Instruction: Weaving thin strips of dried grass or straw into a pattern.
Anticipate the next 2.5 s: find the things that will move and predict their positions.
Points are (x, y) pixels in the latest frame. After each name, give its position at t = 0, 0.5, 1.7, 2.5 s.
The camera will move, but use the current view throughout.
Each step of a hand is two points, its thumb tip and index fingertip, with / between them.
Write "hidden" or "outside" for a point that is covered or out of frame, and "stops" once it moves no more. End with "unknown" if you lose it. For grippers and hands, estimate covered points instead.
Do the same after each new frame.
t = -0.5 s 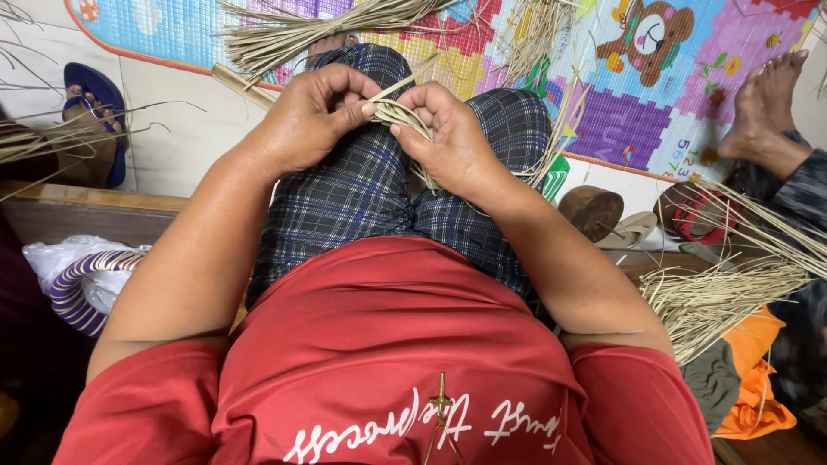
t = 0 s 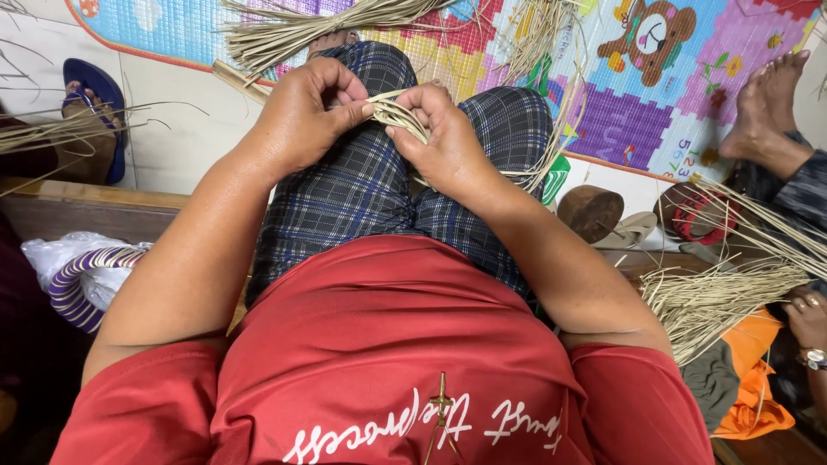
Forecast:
left hand: (367, 112)/(359, 106) (363, 93)/(353, 88) (365, 118)/(364, 105) (363, 113)/(366, 98)

